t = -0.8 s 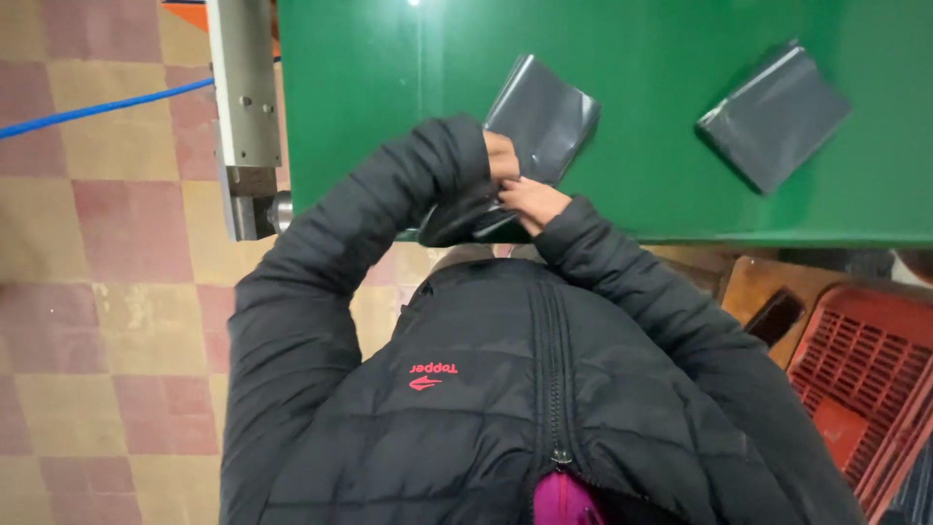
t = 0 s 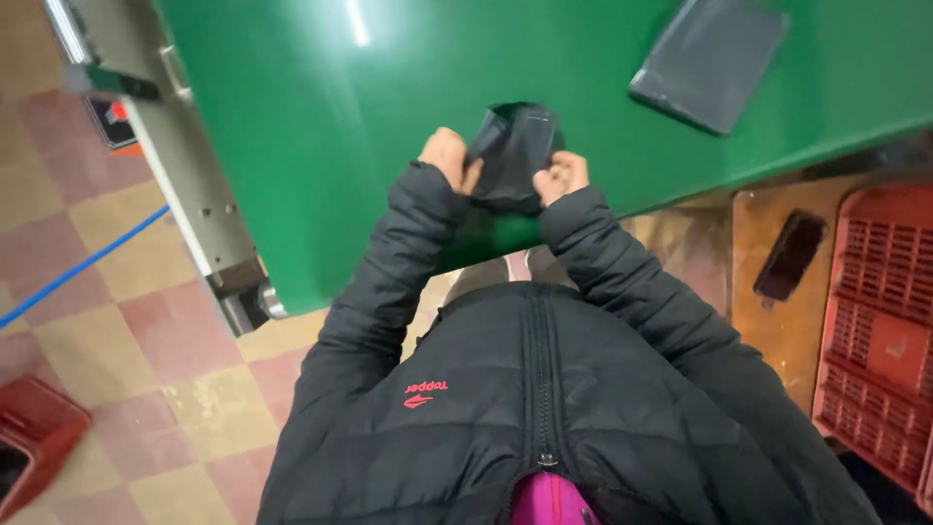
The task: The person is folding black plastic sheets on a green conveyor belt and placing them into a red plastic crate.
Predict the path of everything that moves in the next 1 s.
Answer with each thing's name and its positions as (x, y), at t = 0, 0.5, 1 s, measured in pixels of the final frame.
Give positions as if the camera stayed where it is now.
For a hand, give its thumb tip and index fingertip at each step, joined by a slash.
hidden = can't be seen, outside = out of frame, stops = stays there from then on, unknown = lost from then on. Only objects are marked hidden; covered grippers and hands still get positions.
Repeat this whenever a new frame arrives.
folded black plastic sheet: (512, 156) (667, 30) (670, 9)
left hand: (479, 162)/(462, 146) (635, 2)/outside outside
right hand: (542, 172)/(555, 153) (721, 8)/outside (706, 3)/outside

